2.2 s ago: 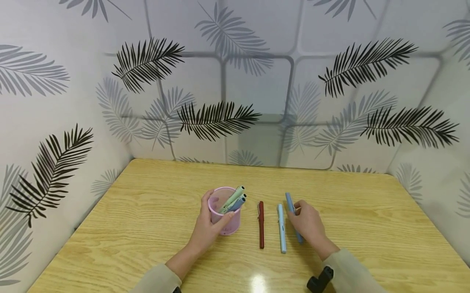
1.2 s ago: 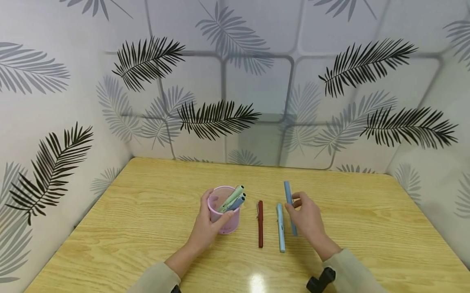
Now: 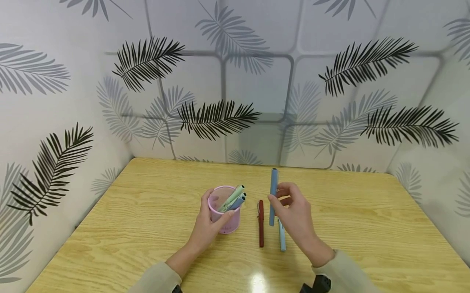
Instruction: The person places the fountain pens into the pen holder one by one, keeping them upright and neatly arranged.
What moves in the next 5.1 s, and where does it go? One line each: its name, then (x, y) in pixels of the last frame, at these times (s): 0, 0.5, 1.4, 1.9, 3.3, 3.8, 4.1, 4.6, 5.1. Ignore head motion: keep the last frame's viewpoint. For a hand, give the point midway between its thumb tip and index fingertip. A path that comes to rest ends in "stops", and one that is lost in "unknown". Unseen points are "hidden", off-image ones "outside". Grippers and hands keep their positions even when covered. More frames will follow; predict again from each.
darker blue fountain pen: (273, 197) (264, 189) (241, 190) (240, 189) (213, 201) stops
right hand: (270, 189) (263, 184) (241, 185) (241, 184) (252, 190) (263, 196) (269, 197) (276, 199) (276, 204)

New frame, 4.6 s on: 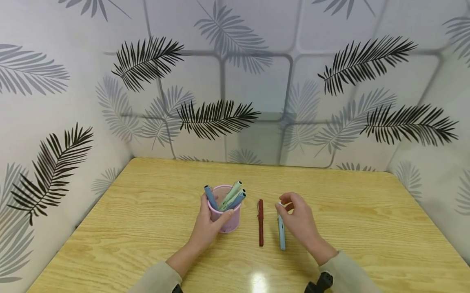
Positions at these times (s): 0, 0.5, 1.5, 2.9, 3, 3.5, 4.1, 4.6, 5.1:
light blue fountain pen: (281, 227) (281, 227) (278, 225) (279, 219) (278, 218) (270, 207) (254, 194) (240, 189) (208, 204)
right hand: (276, 198) (276, 203) (276, 210) (274, 200) (272, 199) (269, 190) (258, 182) (249, 179) (243, 185)

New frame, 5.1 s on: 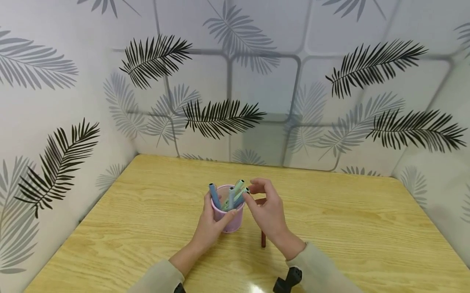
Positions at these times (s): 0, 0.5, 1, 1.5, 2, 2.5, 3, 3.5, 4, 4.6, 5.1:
dark red fountain pen: (264, 238) (264, 238) (264, 238) (264, 238) (264, 238) (262, 223) (263, 223) (265, 224) (267, 220) (270, 216) (265, 208)
right hand: (248, 185) (252, 188) (258, 191) (261, 194) (260, 201) (262, 203) (260, 206) (261, 208) (263, 203) (267, 197) (266, 191)

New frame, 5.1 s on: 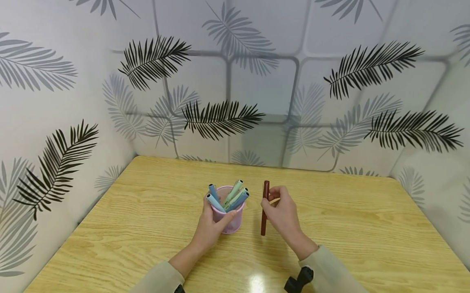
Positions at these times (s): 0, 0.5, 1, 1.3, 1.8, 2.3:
dark red fountain pen: (264, 208) (258, 196) (250, 187) (245, 190) (240, 196) (223, 209)
right hand: (265, 192) (260, 184) (254, 178) (248, 181) (243, 190) (245, 194)

